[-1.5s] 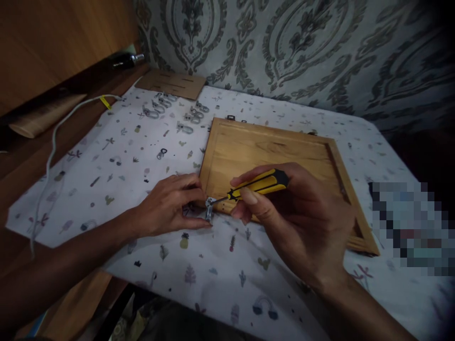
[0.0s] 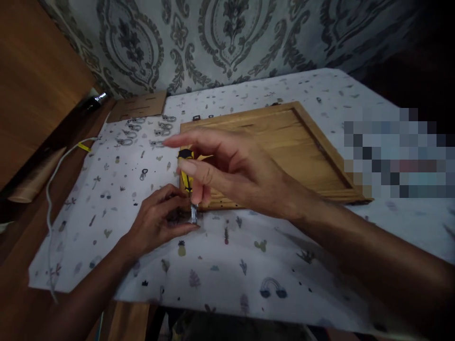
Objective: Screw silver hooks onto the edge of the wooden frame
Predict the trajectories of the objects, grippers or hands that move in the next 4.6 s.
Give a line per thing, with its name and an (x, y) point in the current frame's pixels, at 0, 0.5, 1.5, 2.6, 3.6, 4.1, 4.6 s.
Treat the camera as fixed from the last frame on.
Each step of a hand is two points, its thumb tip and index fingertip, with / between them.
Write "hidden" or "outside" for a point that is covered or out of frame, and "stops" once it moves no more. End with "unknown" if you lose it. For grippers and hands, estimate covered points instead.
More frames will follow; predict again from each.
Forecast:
yellow and black screwdriver: (187, 171) (192, 171) (199, 175) (197, 175) (199, 168) (197, 170) (195, 172)
right hand: (175, 170)/(167, 158) (178, 164)/(170, 158) (172, 182)/(192, 176) (177, 174)/(199, 175) (176, 169)/(205, 168) (180, 167)/(193, 168) (176, 175)/(197, 174)

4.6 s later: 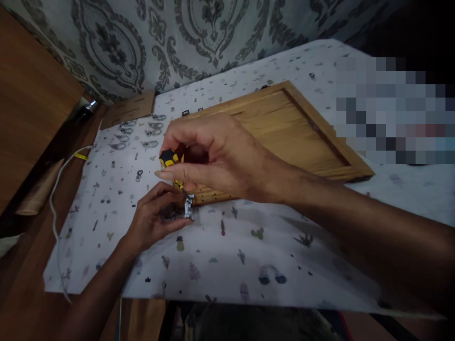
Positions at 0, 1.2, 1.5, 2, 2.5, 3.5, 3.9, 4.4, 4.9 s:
yellow and black screwdriver: (173, 168) (176, 165) (176, 165) (175, 168) (175, 166) (173, 168) (172, 169) (170, 173) (177, 159)
right hand: (154, 172)/(175, 169) (149, 173)/(184, 165) (152, 170)/(184, 165) (152, 174)/(183, 167) (154, 172)/(184, 166) (144, 171)/(180, 169) (148, 173)/(177, 169) (149, 178)/(176, 171) (149, 156)/(181, 153)

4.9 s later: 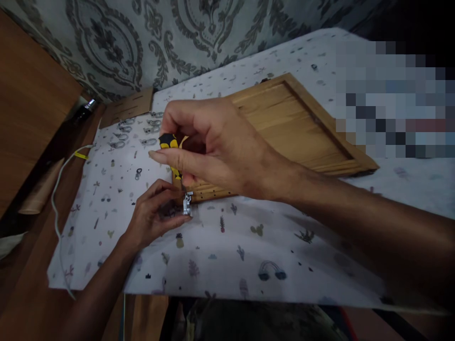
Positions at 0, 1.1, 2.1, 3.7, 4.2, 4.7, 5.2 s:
yellow and black screwdriver: (172, 154) (167, 159) (169, 155) (161, 168) (164, 175) stops
right hand: (143, 152)/(175, 148) (153, 159)/(153, 154) (152, 159)/(167, 158) (158, 184)/(155, 182) (160, 205)/(152, 193) (153, 192)/(157, 186) (159, 185)/(161, 181)

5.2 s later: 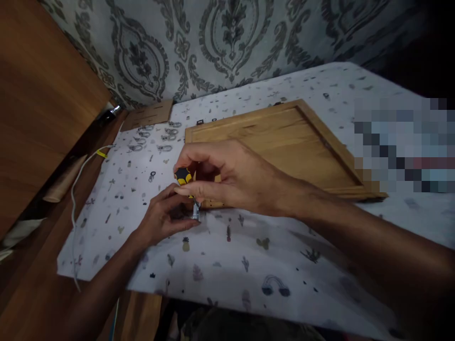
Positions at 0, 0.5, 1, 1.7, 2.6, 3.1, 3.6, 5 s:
yellow and black screwdriver: (185, 179) (185, 179) (192, 167) (189, 169) (187, 171) (188, 174) (187, 174) (184, 175)
right hand: (181, 188)/(185, 185) (184, 185)/(186, 185) (179, 167)/(195, 163) (179, 172)/(196, 168) (179, 177)/(180, 171) (179, 181)/(178, 173) (182, 179)/(178, 175) (180, 175)/(183, 173)

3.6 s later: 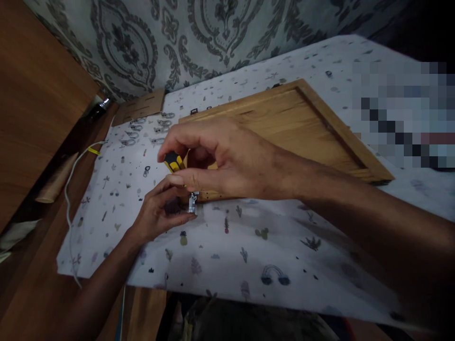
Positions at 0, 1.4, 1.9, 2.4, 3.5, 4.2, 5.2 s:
yellow and black screwdriver: (176, 166) (173, 167) (174, 158) (173, 166) (173, 171) (176, 170) (174, 175)
right hand: (171, 171)/(166, 167) (169, 168)/(172, 164) (167, 162)/(170, 153) (168, 166)/(171, 162) (161, 178)/(171, 175) (166, 176)/(175, 171) (166, 179)/(183, 176)

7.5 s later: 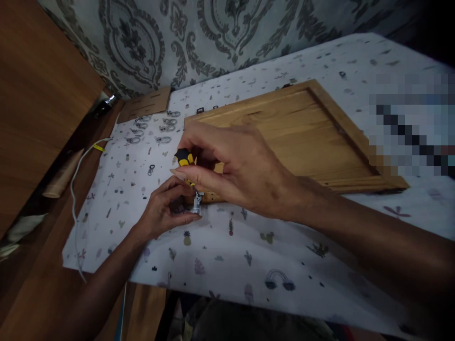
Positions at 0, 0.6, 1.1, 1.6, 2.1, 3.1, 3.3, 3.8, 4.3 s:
yellow and black screwdriver: (186, 164) (193, 157) (191, 159) (187, 163) (188, 166) (184, 167) (187, 157) (187, 162) (186, 164)
right hand: (176, 165)/(190, 165) (180, 156)/(196, 155) (180, 159)/(198, 157) (174, 168)/(173, 156) (174, 170)/(184, 164) (175, 168)/(183, 168) (173, 160)/(187, 157) (176, 162)/(188, 161) (177, 162)/(189, 164)

